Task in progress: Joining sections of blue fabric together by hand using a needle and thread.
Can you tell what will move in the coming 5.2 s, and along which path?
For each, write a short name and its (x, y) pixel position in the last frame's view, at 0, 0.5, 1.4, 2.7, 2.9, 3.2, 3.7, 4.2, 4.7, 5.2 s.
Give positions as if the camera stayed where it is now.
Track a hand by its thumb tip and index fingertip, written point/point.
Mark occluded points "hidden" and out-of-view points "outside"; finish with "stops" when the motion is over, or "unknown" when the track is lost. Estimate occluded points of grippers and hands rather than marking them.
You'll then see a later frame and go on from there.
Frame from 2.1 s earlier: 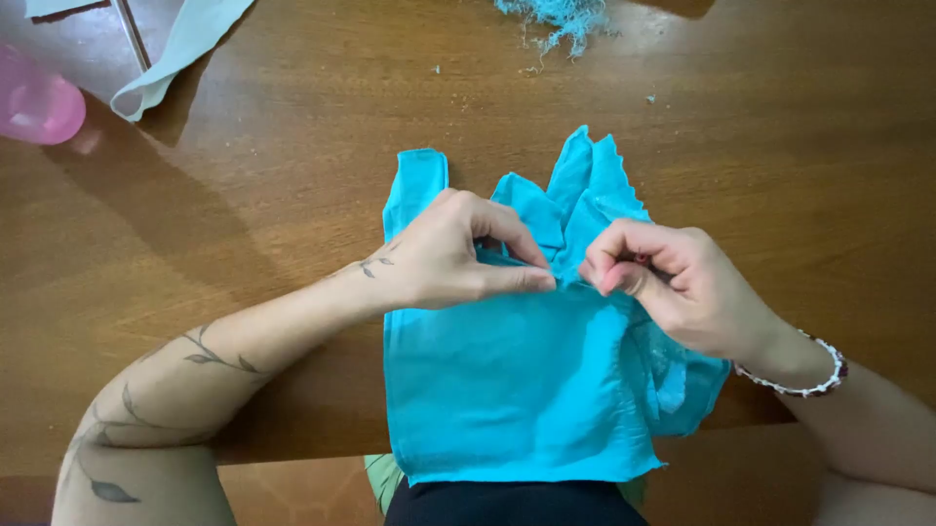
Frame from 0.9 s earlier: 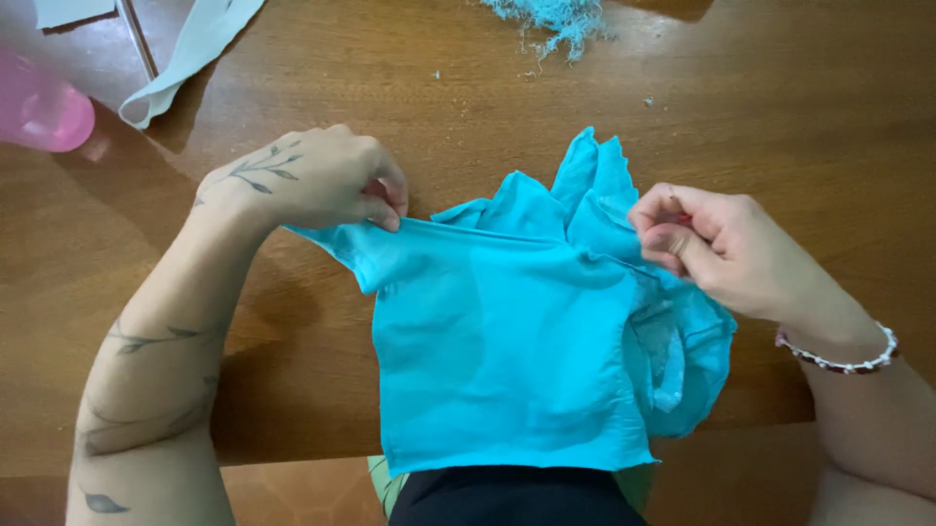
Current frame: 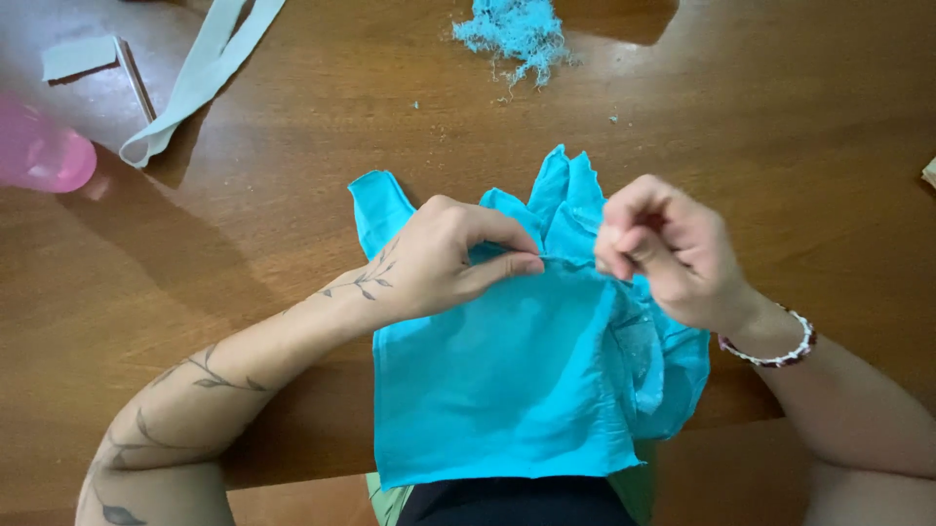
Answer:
small red-handled needle tool: (665, 209) (655, 226) hidden hidden hidden hidden hidden hidden hidden hidden
left hand: (541, 263)/(538, 262) (521, 263)/(516, 261) (512, 255)/(523, 259) (541, 272)/(533, 267) (531, 268)/(530, 263) (521, 256)/(507, 261) (522, 251)/(510, 258) (521, 264)/(530, 264) (502, 253)/(507, 249) (484, 259)/(476, 259)
right hand: (618, 235)/(610, 240) (622, 238)/(622, 260) (549, 258)/(541, 261) (554, 261)/(546, 261) (559, 262)/(548, 260) (591, 263)/(577, 254) (595, 284)/(586, 284) (556, 261)/(539, 286) (571, 259)/(558, 289) (595, 262)/(588, 296)

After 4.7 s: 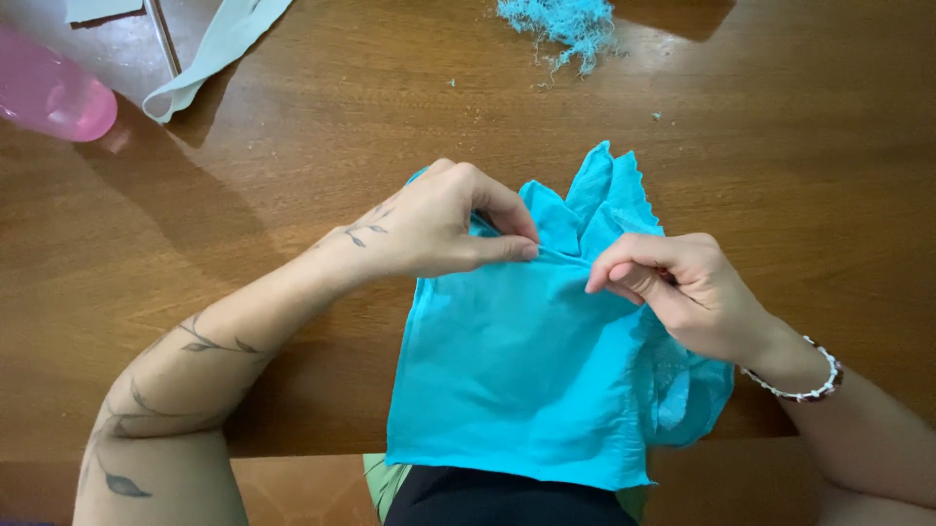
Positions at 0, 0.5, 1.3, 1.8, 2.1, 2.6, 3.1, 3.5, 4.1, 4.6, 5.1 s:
turquoise blue fabric garment: (553, 339) (561, 337) (588, 328) (593, 364) (598, 354) (602, 345) (597, 342) (596, 339) (600, 336) (603, 327) (597, 325)
left hand: (535, 249)/(540, 245) (516, 253)/(507, 252) (512, 191)/(525, 181) (599, 347)/(597, 299) (596, 294)/(602, 282) (580, 266)/(590, 260) (571, 254)/(583, 239) (563, 252)/(567, 241) (534, 249)/(559, 234) (540, 220)/(547, 216) (500, 213)/(512, 209)
right hand: (607, 262)/(589, 292) (631, 267)/(618, 301) (695, 235)/(661, 259) (656, 271)/(617, 279) (659, 286)/(618, 292) (682, 231)/(647, 258) (612, 258)/(641, 270) (624, 271)/(677, 299) (649, 259)/(707, 293) (649, 255)/(703, 288) (656, 262)/(715, 295)

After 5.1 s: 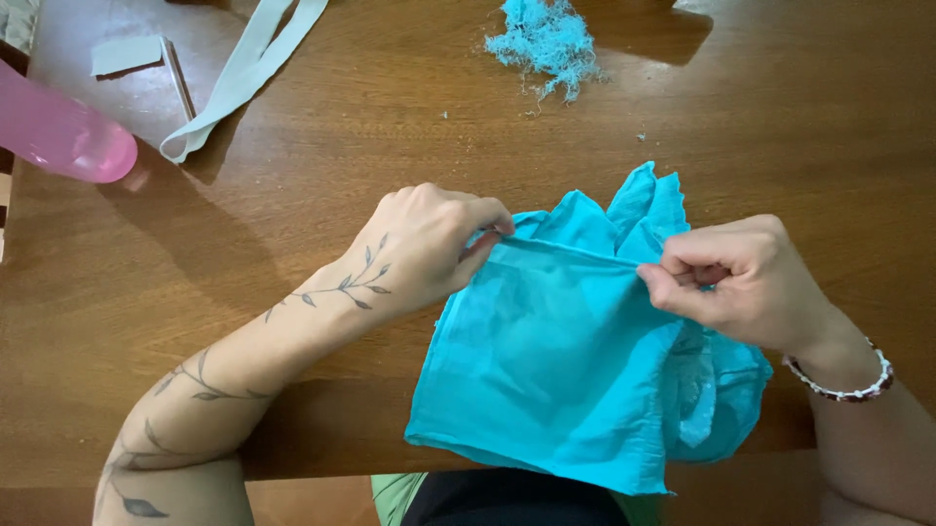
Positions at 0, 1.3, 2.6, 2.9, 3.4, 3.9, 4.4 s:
turquoise blue fabric garment: (588, 339) (590, 355) (600, 332) stops
small red-handled needle tool: hidden (656, 307) (747, 255) (772, 241) hidden hidden hidden
left hand: (490, 235)/(502, 231) (582, 319)/(576, 288) (552, 260)/(547, 258) (551, 253)/(543, 254) (545, 237)/(525, 232) (529, 233)/(517, 229) (520, 225)/(509, 220)
right hand: (640, 276)/(698, 306) (601, 309)/(603, 321) (663, 259)/(718, 293) (684, 246)/(739, 281) (661, 242)/(697, 233) (667, 250)/(736, 287) (689, 240)/(752, 288)

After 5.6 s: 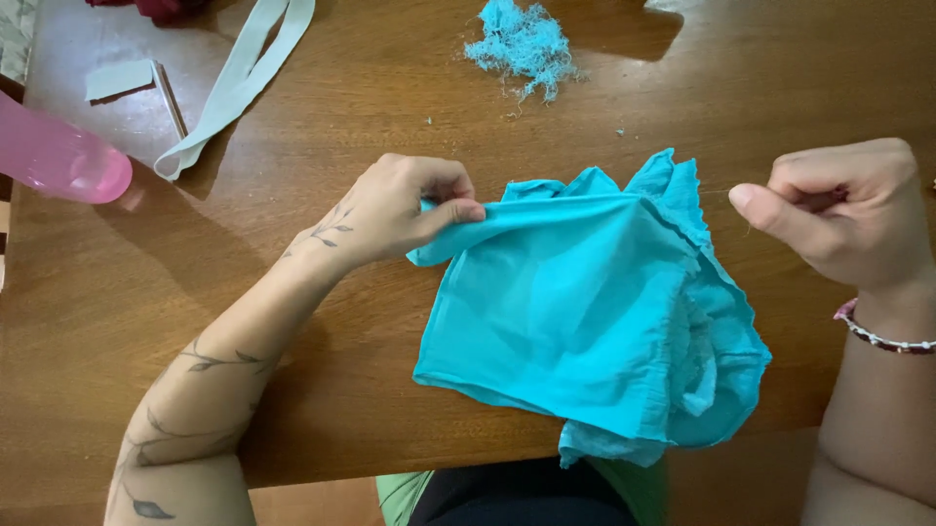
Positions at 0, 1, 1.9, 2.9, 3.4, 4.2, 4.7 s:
turquoise blue fabric garment: (597, 307) (594, 306) (586, 311) (603, 314) (591, 327) (603, 315) (605, 315)
left hand: (483, 211)/(462, 218) (463, 243)/(451, 239) (443, 247)/(489, 205) (547, 260)/(550, 264) (558, 267)/(554, 269) (539, 263)/(539, 261) (526, 265)/(520, 263)
right hand: (736, 187)/(819, 235) (744, 171)/(831, 217) (683, 203)/(669, 209) (602, 228)/(596, 255) (566, 276)/(596, 280) (639, 273)/(618, 259) (648, 262)/(627, 243)

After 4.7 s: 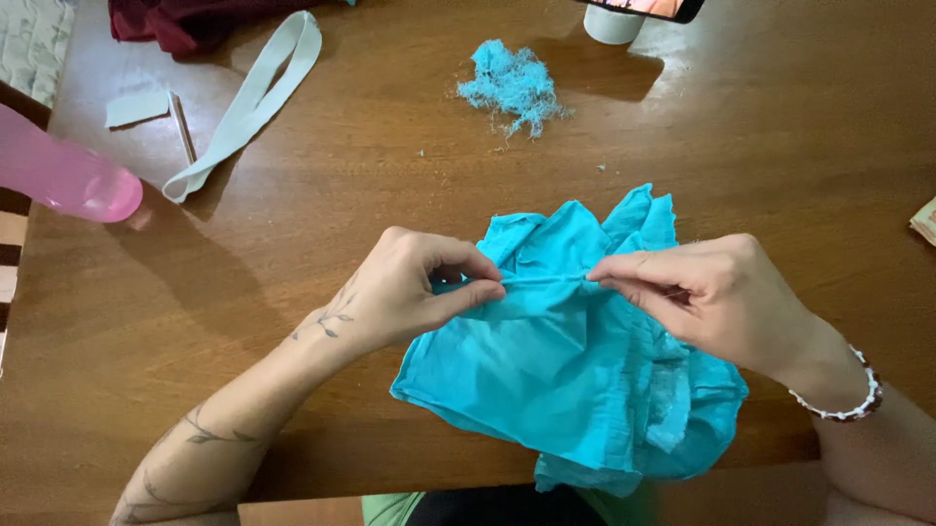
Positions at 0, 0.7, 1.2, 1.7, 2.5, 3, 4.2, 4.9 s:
small red-handled needle tool: hidden hidden hidden hidden hidden (666, 345) (694, 281) (667, 328)
left hand: (500, 293)/(495, 291) (481, 325)/(502, 307) (458, 305)/(460, 310) (435, 316)/(439, 316) (418, 305)/(436, 307) (556, 367)/(555, 310) (530, 299)/(544, 291) (546, 345)/(548, 333)
right hand: (616, 294)/(595, 275) (612, 263)/(607, 254) (625, 247)/(624, 237) (641, 222)/(643, 213) (617, 248)/(610, 238) (569, 328)/(574, 308) (628, 238)/(637, 230) (621, 325)/(609, 334)

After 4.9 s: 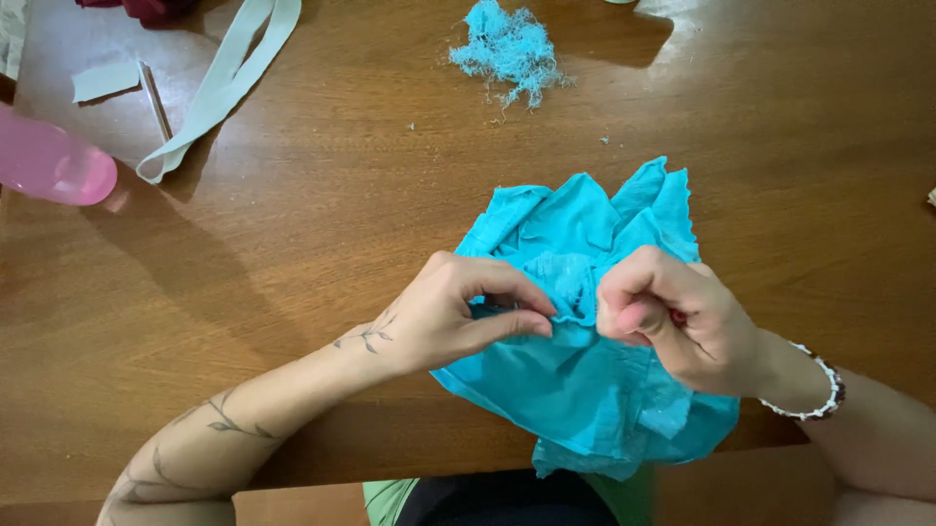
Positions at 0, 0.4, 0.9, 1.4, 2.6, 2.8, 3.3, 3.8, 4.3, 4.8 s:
small red-handled needle tool: (677, 316) (685, 306) (678, 312) (687, 308) (695, 305) (705, 301) (701, 281) (702, 283) (692, 340) hidden
left hand: (547, 332)/(549, 319) (524, 313)/(532, 307) (512, 308)/(516, 298) (497, 297)/(513, 305) (489, 346)/(489, 337) (471, 309)/(479, 300) (398, 288)/(405, 308) (467, 282)/(477, 258) (568, 327)/(559, 319) (549, 300)/(530, 298)
right hand: (628, 313)/(615, 321) (630, 293)/(621, 304) (627, 302)/(619, 309) (633, 293)/(628, 303) (643, 294)/(635, 298) (653, 288)/(644, 298) (640, 266)/(642, 280) (659, 272)/(644, 276) (647, 326)/(627, 333) (573, 298)/(568, 284)

